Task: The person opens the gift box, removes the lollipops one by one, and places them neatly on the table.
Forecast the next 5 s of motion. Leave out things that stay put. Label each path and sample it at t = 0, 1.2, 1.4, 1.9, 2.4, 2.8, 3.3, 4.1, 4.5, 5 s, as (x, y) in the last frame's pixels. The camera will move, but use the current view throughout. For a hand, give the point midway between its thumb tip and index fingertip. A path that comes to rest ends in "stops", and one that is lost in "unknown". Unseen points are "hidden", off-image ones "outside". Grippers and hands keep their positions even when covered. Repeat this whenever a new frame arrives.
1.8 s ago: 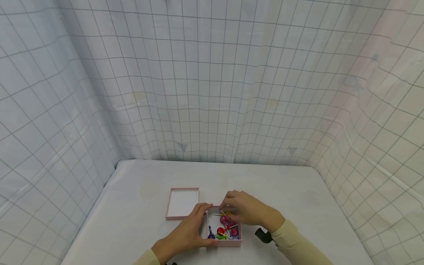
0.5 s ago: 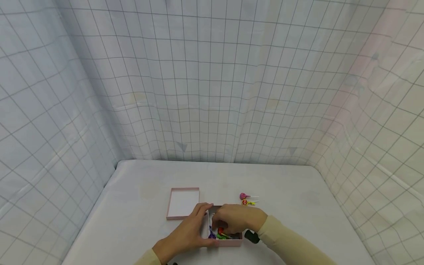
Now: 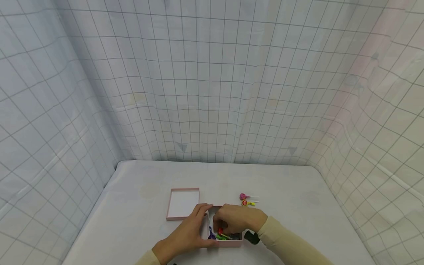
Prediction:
red lollipop with yellow stick: (221, 231) (220, 220) (221, 216) (227, 211) (232, 209) (241, 208) (250, 209) (248, 210) stops
right hand: (212, 232) (213, 220) (213, 216) (219, 212) (224, 210) (233, 209) (241, 209) stops

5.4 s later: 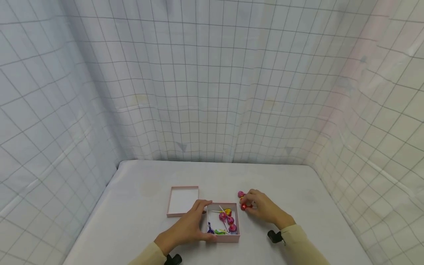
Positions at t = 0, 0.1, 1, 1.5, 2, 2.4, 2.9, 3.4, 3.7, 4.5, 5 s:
right hand: (237, 207) (237, 207) (236, 205) (227, 206) (217, 216) (211, 221) stops

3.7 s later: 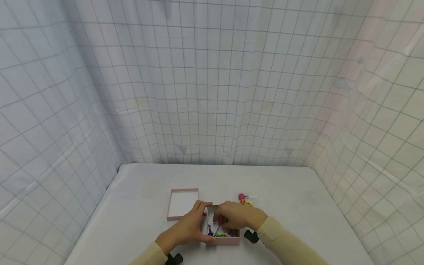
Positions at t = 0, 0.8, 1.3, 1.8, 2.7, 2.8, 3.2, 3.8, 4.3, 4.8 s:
pink lollipop with white stick: (222, 220) (222, 221) (223, 222) (223, 219) (223, 216) (224, 216) (223, 215) (227, 213) (235, 210) (241, 208)
right hand: (212, 225) (211, 225) (211, 226) (211, 224) (215, 220) (215, 219) (213, 218) (218, 215) (226, 211) (232, 208)

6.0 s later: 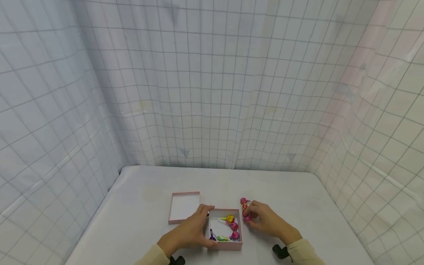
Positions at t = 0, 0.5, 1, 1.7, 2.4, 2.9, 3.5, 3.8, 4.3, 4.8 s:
blue lollipop with yellow stick: (237, 240) (237, 240) (237, 240) (237, 240) hidden hidden (230, 238) (230, 234) (227, 226) (229, 221)
right hand: (239, 220) (239, 221) (238, 220) (228, 214) (220, 235) (223, 238) (224, 234) (221, 230) (220, 222) (225, 218)

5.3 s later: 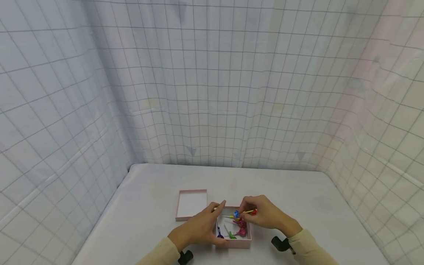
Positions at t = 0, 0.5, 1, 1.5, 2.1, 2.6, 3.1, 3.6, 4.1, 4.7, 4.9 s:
blue lollipop with yellow stick: (237, 215) (242, 210) (248, 208) (254, 211) (256, 219) (256, 223) stops
right hand: (233, 215) (238, 213) (241, 207) (247, 211) (250, 220) (249, 223) (247, 225) (248, 225) (249, 221) (236, 213) (231, 216)

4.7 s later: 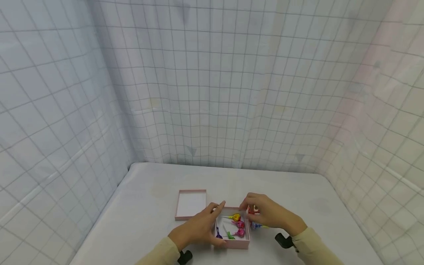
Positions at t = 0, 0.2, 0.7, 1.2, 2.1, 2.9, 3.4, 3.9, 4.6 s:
purple lollipop with white stick: (219, 236) (219, 236) (219, 236) (219, 235) (223, 230) (221, 224) (222, 219) (224, 219) (233, 213)
right hand: (235, 214) (230, 217) (218, 227) (216, 235) (215, 236) (213, 226) (213, 221) (216, 221) (225, 215)

